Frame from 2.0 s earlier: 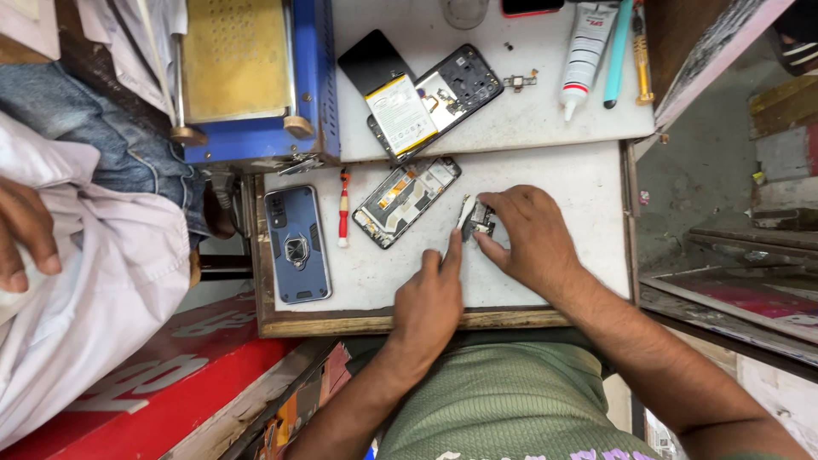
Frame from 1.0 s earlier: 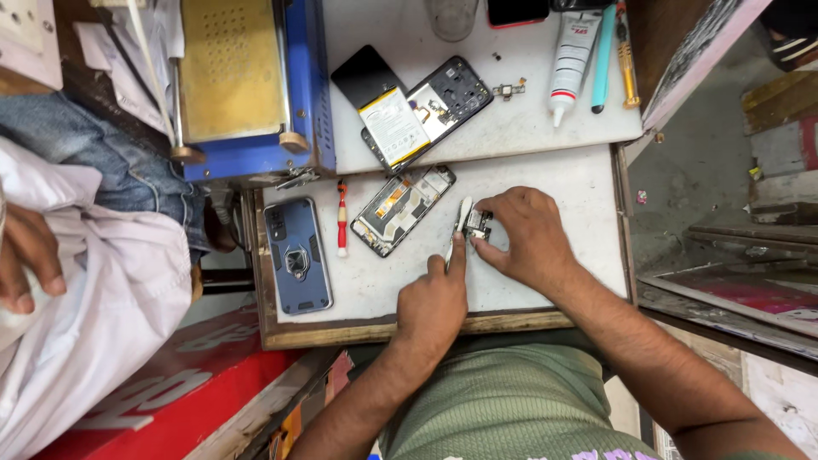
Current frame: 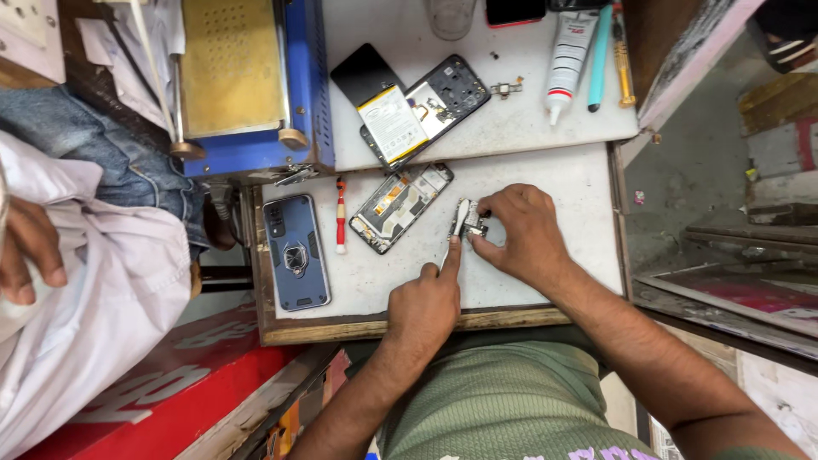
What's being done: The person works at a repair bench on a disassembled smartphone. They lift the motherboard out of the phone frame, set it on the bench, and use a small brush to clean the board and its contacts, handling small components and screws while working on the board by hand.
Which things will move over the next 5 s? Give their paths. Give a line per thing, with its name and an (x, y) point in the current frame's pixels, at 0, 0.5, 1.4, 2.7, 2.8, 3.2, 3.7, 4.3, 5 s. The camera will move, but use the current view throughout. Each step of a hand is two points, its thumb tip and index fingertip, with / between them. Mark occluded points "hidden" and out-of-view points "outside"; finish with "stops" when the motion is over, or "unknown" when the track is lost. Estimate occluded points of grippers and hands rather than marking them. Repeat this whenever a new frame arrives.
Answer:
white toothbrush: (456, 230) (447, 255) (453, 226) (457, 265) (456, 248) (461, 236) (442, 252) (456, 227) (448, 266)
left hand: (449, 298)/(450, 256) (446, 297)/(446, 253) (446, 289)/(447, 245) (453, 317)/(452, 272) (451, 313)/(451, 267) (450, 300)/(452, 255) (435, 302)/(439, 255) (444, 286)/(450, 243) (435, 316)/(443, 272)
right hand: (476, 240)/(483, 212) (474, 240)/(481, 215) (487, 226)/(477, 200) (473, 264)/(469, 204) (472, 266)/(469, 208) (469, 266)/(473, 206) (471, 255)/(472, 197) (472, 252)/(474, 200) (472, 269)/(471, 214)

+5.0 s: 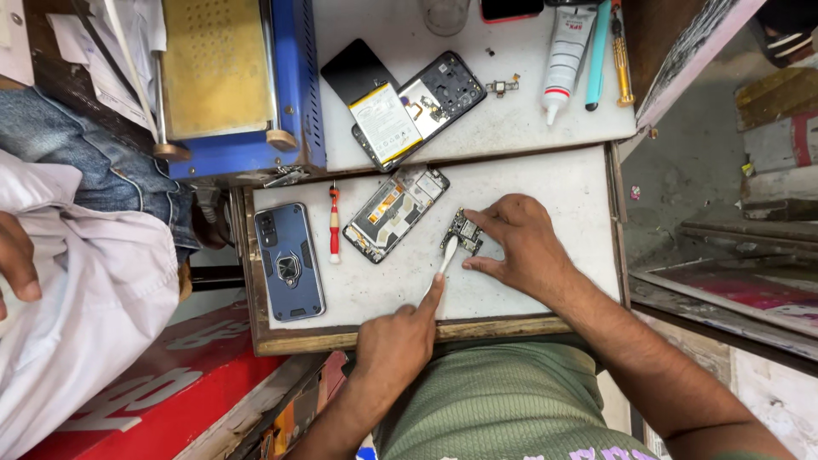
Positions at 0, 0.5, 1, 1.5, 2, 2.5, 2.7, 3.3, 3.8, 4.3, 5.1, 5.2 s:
white toothbrush: (444, 266) (446, 266) (446, 242) (442, 222) (397, 223) (401, 228) (406, 229) (415, 234) (444, 238) (445, 241) (438, 240) (432, 237)
phone motherboard: (464, 233) (464, 231) (466, 231) (463, 225) (454, 226) (489, 244) (489, 244) (477, 229) stops
left hand: (431, 316)/(438, 272) (431, 312)/(442, 273) (427, 296)/(439, 254) (428, 270)/(432, 230) (397, 270)/(391, 234) (402, 274)/(396, 238) (405, 275)/(399, 240) (407, 274)/(404, 245) (440, 273)/(432, 244) (437, 275)/(434, 247) (432, 275)/(428, 247) (429, 273)/(425, 247)
right hand: (468, 269)/(467, 213) (468, 266)/(468, 212) (469, 261)/(468, 210) (474, 259)/(467, 205) (468, 248)/(463, 211) (492, 199)/(493, 200) (498, 243)/(485, 209) (497, 233)/(494, 210) (494, 241)/(495, 229) (503, 240)/(493, 231) (507, 240)/(504, 229) (505, 221)/(502, 218)

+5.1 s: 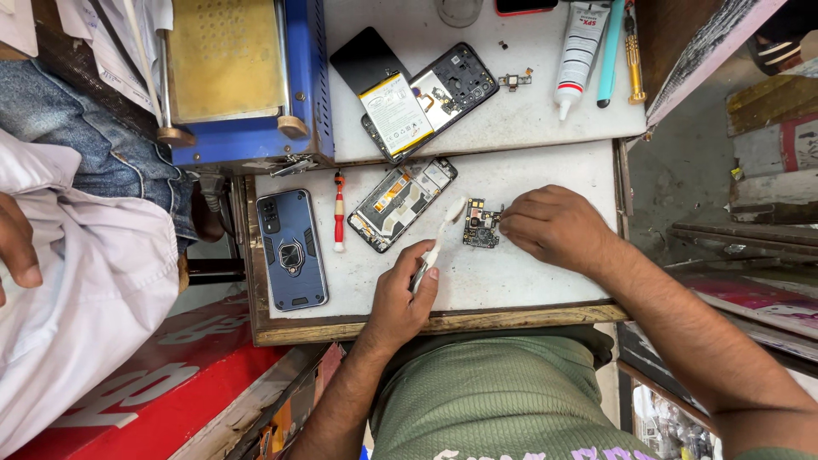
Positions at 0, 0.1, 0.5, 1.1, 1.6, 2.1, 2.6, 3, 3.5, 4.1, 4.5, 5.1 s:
white toothbrush: (440, 236) (434, 233) (433, 231) (452, 247) (454, 222) (466, 252) (457, 251) (453, 249) (453, 235) (461, 230) (462, 242) (455, 227)
left hand: (434, 272)/(429, 243) (430, 269)/(426, 243) (424, 267)/(420, 239) (445, 297)/(447, 250) (445, 281)/(446, 239) (444, 300)/(452, 254) (437, 296)/(444, 247) (447, 298)/(449, 249) (444, 294)/(448, 246) (452, 294)/(458, 247) (452, 297)/(456, 251) (443, 292)/(449, 245)
right hand: (509, 237)/(507, 227) (508, 218)/(505, 215) (510, 139)/(507, 124) (478, 253)/(483, 205) (473, 253)/(484, 215) (481, 250)/(482, 198) (478, 252)/(480, 198) (472, 251)/(479, 211) stops

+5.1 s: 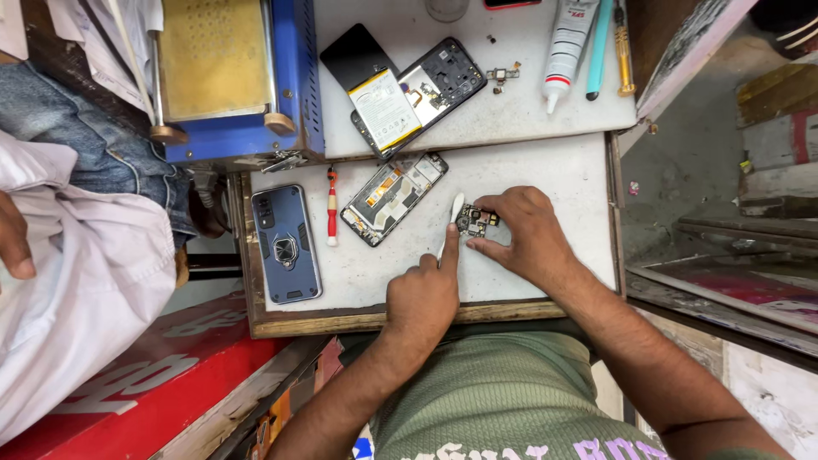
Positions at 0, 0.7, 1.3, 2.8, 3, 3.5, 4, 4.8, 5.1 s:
white toothbrush: (452, 222) (453, 222) (451, 259) (465, 219) (461, 225) (464, 215) (442, 247) (466, 216) (468, 223)
left hand: (441, 287)/(446, 241) (443, 281)/(449, 236) (439, 310)/(446, 262) (454, 274)/(461, 232) (450, 269)/(458, 229) (449, 269)/(456, 228) (438, 289)/(442, 245) (455, 276)/(460, 230) (447, 280)/(459, 234)
right hand: (472, 247)/(480, 206) (469, 248)/(480, 207) (470, 250)/(479, 211) (486, 237)/(497, 188) (482, 238)/(498, 189) (484, 237)/(498, 191) (481, 239)/(497, 189) (480, 239)/(497, 195) (479, 236)/(496, 196)

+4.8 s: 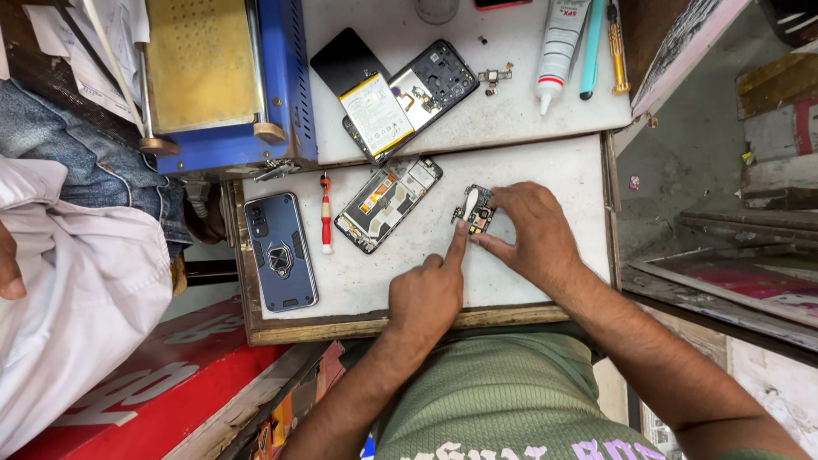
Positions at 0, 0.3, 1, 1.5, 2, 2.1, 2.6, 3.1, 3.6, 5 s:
white toothbrush: (464, 217) (466, 224) (459, 215) (463, 196) (462, 205) (455, 218) (456, 216) (465, 196) (462, 210) (455, 226)
left hand: (454, 278)/(458, 231) (447, 281)/(457, 235) (441, 262)/(449, 219) (447, 238)/(455, 194) (443, 257)/(453, 213) (440, 264)/(449, 221) (440, 262)/(450, 219) (447, 248)/(456, 207) (445, 263)/(453, 220) (439, 275)/(446, 230)

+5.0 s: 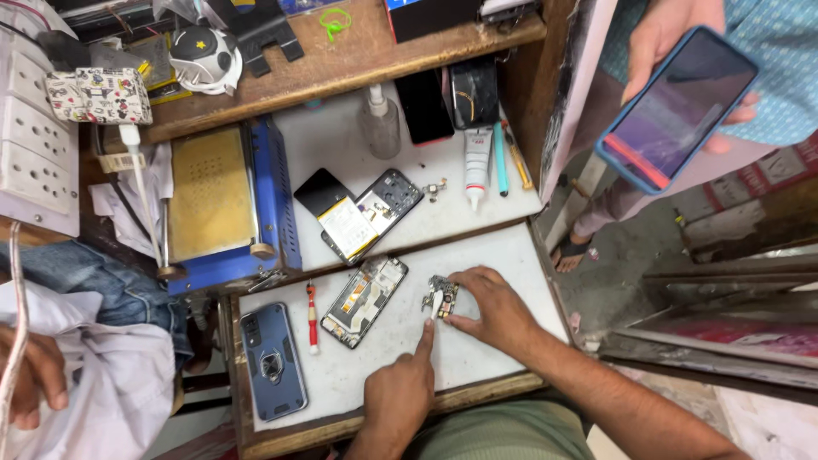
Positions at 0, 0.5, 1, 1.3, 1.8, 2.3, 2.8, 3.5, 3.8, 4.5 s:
white toothbrush: (433, 314) (423, 310) (423, 322) (431, 309) (444, 322) (445, 313) (444, 312) (431, 305) (433, 300) (391, 330)
left hand: (426, 364)/(426, 319) (413, 355)/(416, 314) (421, 368)/(421, 324) (428, 356)/(427, 318) (429, 359)/(430, 319) (428, 350)/(429, 313) (430, 354)/(432, 314) (426, 349)/(428, 311) (432, 349)/(435, 310) (394, 372)/(382, 333)

